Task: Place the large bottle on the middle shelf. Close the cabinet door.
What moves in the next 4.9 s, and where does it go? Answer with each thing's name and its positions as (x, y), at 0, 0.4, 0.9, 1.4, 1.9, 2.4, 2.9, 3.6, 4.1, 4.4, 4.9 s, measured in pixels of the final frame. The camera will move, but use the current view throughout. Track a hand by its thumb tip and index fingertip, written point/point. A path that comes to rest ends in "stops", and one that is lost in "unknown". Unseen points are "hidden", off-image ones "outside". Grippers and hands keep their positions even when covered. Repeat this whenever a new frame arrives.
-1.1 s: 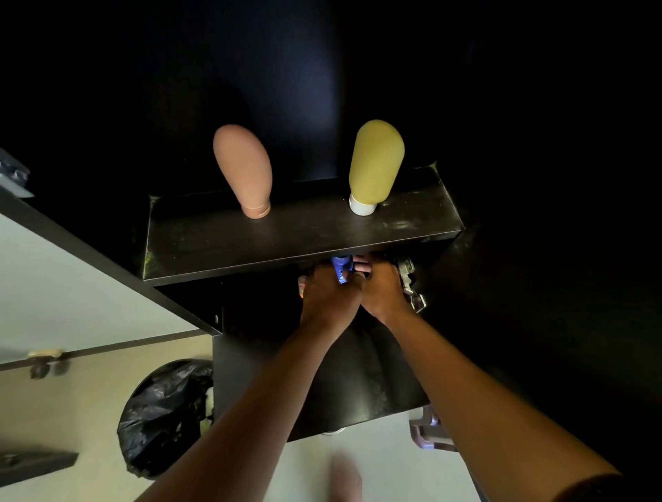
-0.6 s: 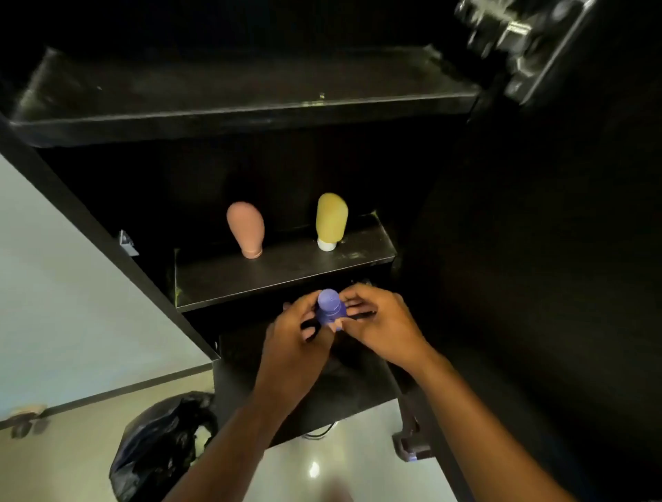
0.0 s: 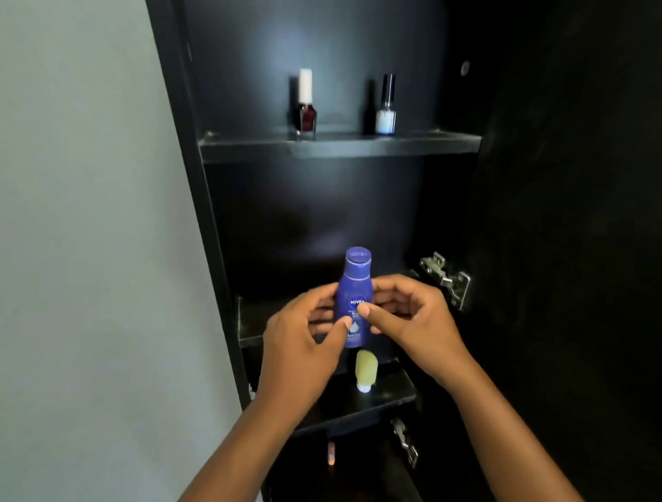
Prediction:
blue Nivea lotion bottle: (355, 298) (342, 256) (344, 260) (345, 260) (345, 260) (345, 260) (345, 260) hidden hidden hidden hidden
dark cabinet door with mirror: (569, 259) (569, 259) (569, 259) (569, 259) (569, 259) outside outside (375, 326) (367, 239) (369, 223) (366, 218)
left hand: (349, 320)/(345, 284) (339, 273)/(330, 247) (339, 278)/(329, 257) (357, 305)/(335, 269) (643, 501)/(587, 391) outside outside (340, 471)/(351, 410) (221, 327)/(198, 291) (201, 302)/(214, 279) (232, 304)/(214, 282)
right hand: (361, 310)/(363, 291) (346, 260)/(348, 249) (349, 272)/(352, 254) (399, 293)/(400, 275) outside outside outside outside/(453, 466) (247, 431)/(300, 345) (229, 382)/(271, 313) (233, 344)/(267, 284)

